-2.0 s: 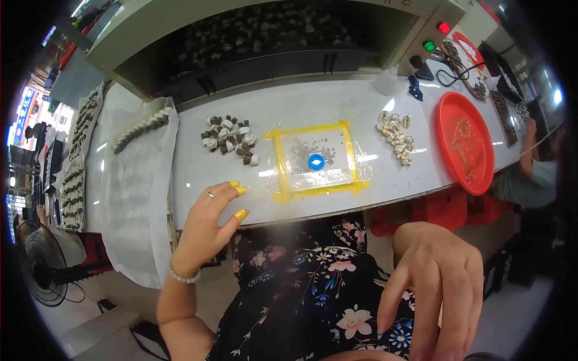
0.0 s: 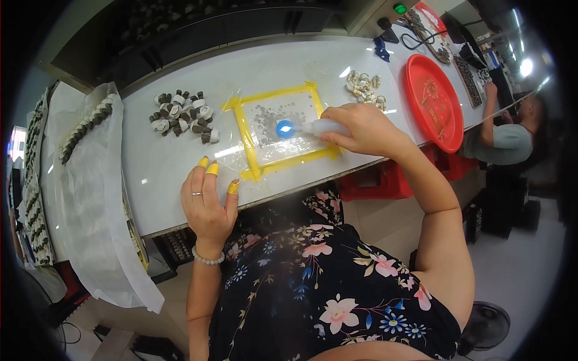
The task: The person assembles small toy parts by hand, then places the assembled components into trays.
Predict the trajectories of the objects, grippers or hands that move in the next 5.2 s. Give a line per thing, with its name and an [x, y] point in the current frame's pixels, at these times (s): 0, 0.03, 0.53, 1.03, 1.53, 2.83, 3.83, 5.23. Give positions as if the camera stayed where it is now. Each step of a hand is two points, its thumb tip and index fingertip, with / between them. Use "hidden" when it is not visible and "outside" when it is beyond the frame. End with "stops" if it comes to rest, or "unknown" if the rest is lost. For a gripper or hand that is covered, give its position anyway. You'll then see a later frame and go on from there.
translucent glue bottle: [325, 128] [325, 128] [317, 127] [307, 125] [314, 125] [367, 48] stops
white and brown toy body: [210, 136] [210, 136] [210, 136] [210, 136] [210, 136] [210, 136] [237, 159] [258, 153]
white and gold toy head: hidden hidden hidden hidden hidden hidden [317, 136] [295, 126]
left hand: [232, 183]/[213, 166] [232, 183]/[213, 166] [232, 183]/[214, 166] [231, 183]/[214, 166] [229, 182]/[213, 165] [205, 178]/[191, 161] [241, 171]/[228, 152] [253, 163]/[247, 145]
right hand: [327, 139]/[329, 121] [327, 138]/[329, 121] [327, 136]/[331, 116] [321, 133]/[328, 115] [329, 134]/[332, 112] [376, 71]/[381, 64] [320, 142]/[315, 127] [303, 132]/[296, 121]

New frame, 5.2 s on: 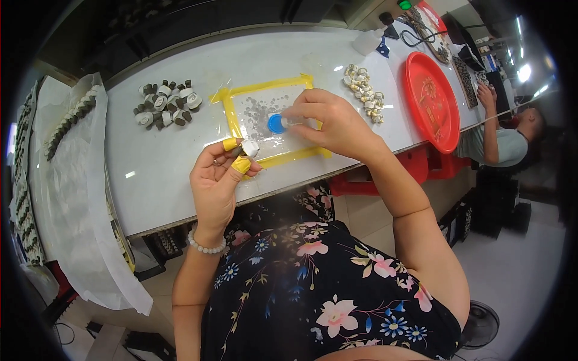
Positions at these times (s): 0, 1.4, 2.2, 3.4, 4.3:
white and brown toy body: [247, 149] [255, 148] [257, 150] [166, 174] [166, 174]
white and gold toy head: [288, 121] [283, 120] [268, 142] [162, 161] [162, 161]
white and gold toy head: hidden hidden hidden [365, 95] [313, 121]
left hand: [242, 160]/[236, 140] [252, 160]/[246, 140] [253, 161]/[249, 141] [162, 177]/[144, 166] [215, 156]/[221, 136]
right hand: [297, 127]/[289, 115] [294, 123]/[283, 113] [283, 149]/[268, 133] [357, 94]/[361, 88] [311, 128]/[316, 111]

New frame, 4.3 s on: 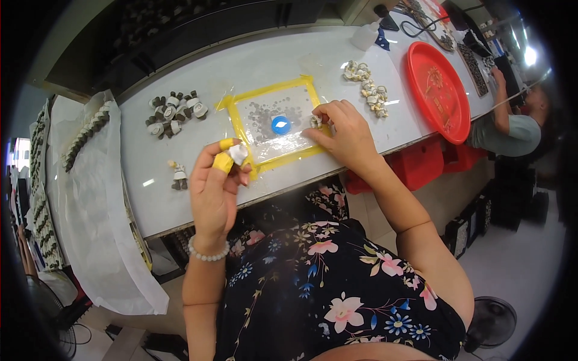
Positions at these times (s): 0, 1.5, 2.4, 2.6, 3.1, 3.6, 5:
white and brown toy body: [180, 179] [180, 179] [180, 179] [180, 179] [180, 179] [180, 179] [163, 170]
white and gold toy head: [175, 167] [175, 167] [175, 167] [175, 167] [175, 167] [175, 167] [162, 159]
white and brown toy body: [237, 155] [259, 154] [263, 156] [263, 157] [268, 165] [204, 178] [203, 177]
white and gold toy head: [317, 120] [286, 120] [272, 147] [272, 150] [277, 160] [207, 165] [207, 164]
white and gold toy head: hidden hidden hidden hidden hidden [360, 82] [332, 104]
left hand: [222, 159]/[227, 141] [254, 164]/[251, 147] [256, 167]/[252, 148] [257, 168]/[254, 151] [261, 176]/[255, 165] [210, 192]/[195, 183] [170, 182]/[161, 170]
right hand: [315, 127]/[319, 110] [294, 126]/[283, 114] [281, 154]/[266, 139] [281, 157]/[266, 143] [295, 152]/[284, 137] [354, 82]/[354, 74] [335, 111]/[333, 98]

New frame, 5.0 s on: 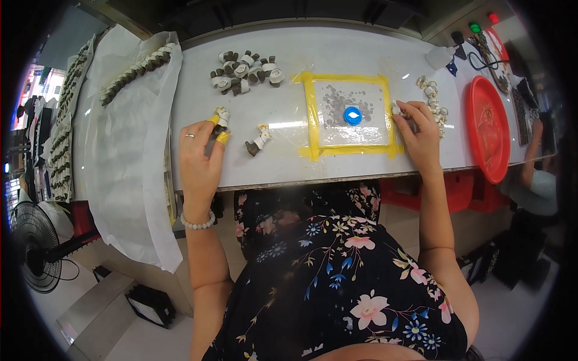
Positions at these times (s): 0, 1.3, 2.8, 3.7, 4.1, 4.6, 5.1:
white and brown toy body: [219, 126] [215, 138] stops
white and brown toy body: [256, 144] [223, 140] stops
white and gold toy head: [265, 133] [229, 127] stops
white and brown toy body: hidden hidden [298, 134] [328, 135] [334, 140] [282, 152] [238, 142]
white and gold toy head: [397, 110] [397, 111] [355, 109] [343, 128] [344, 136] [288, 144] [243, 130]
left hand: [219, 141]/[214, 126] [230, 142]/[211, 127] [300, 142]/[300, 121] [319, 145]/[320, 126] [324, 149]/[325, 135] [277, 167]/[272, 152] [239, 156]/[227, 145]
right hand: [399, 118]/[400, 105] [399, 119]/[399, 105] [361, 118]/[357, 106] [350, 136]/[342, 119] [351, 145]/[343, 129] [416, 132]/[418, 124] [434, 139]/[437, 131]

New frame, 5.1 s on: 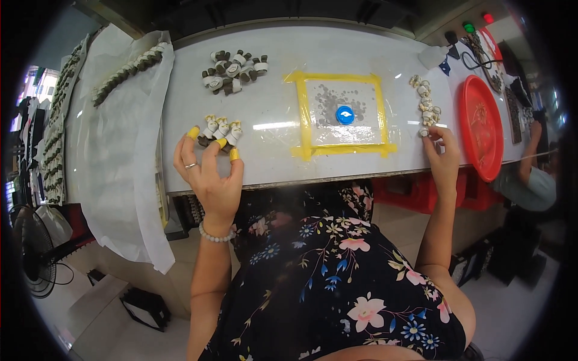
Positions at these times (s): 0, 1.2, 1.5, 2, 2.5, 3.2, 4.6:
white and brown toy body: hidden [259, 91] [310, 133] [322, 134] [323, 136] [310, 151] [242, 142]
white and gold toy head: [424, 132] [372, 128] [348, 114] [349, 112] [340, 129] [320, 146] [246, 128]
left hand: [231, 156]/[220, 145] [253, 106]/[253, 81] [307, 147]/[306, 120] [315, 146]/[312, 126] [314, 147]/[312, 130] [298, 165]/[297, 149] [251, 149]/[228, 125]
right hand: [428, 139]/[431, 131] [376, 134]/[378, 122] [356, 121]/[353, 110] [355, 117]/[352, 107] [347, 138]/[342, 121] [370, 138]/[370, 125] [411, 132]/[416, 128]

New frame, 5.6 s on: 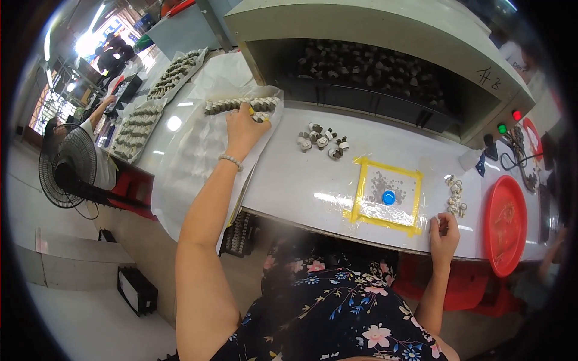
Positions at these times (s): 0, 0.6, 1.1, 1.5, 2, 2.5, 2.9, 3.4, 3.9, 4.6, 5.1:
white and brown toy body: hidden hidden [307, 150] [326, 173] [330, 183] [369, 207] [369, 209] [367, 212] [304, 198] [191, 109] [203, 108]
white and gold toy head: hidden hidden [418, 213] [423, 219] [392, 196] [394, 196] [382, 204] [376, 210] [316, 195] [195, 105] [206, 103]
left hand: [266, 123]/[252, 113] [278, 122]/[259, 108] [308, 157]/[308, 146] [317, 186]/[323, 169] [329, 192]/[330, 179] [362, 215]/[365, 200] [361, 214]/[363, 200] [361, 217]/[364, 207] [297, 204]/[296, 189] [200, 110]/[195, 105] [207, 111]/[201, 106]
right hand: [435, 222]/[441, 218] [435, 223]/[443, 216] [421, 222]/[422, 211] [423, 225]/[426, 213] [394, 203]/[394, 195] [396, 202]/[395, 191] [385, 211]/[383, 197] [379, 217]/[377, 205] [456, 210]/[458, 205] [455, 215]/[456, 206] [454, 215]/[454, 209]

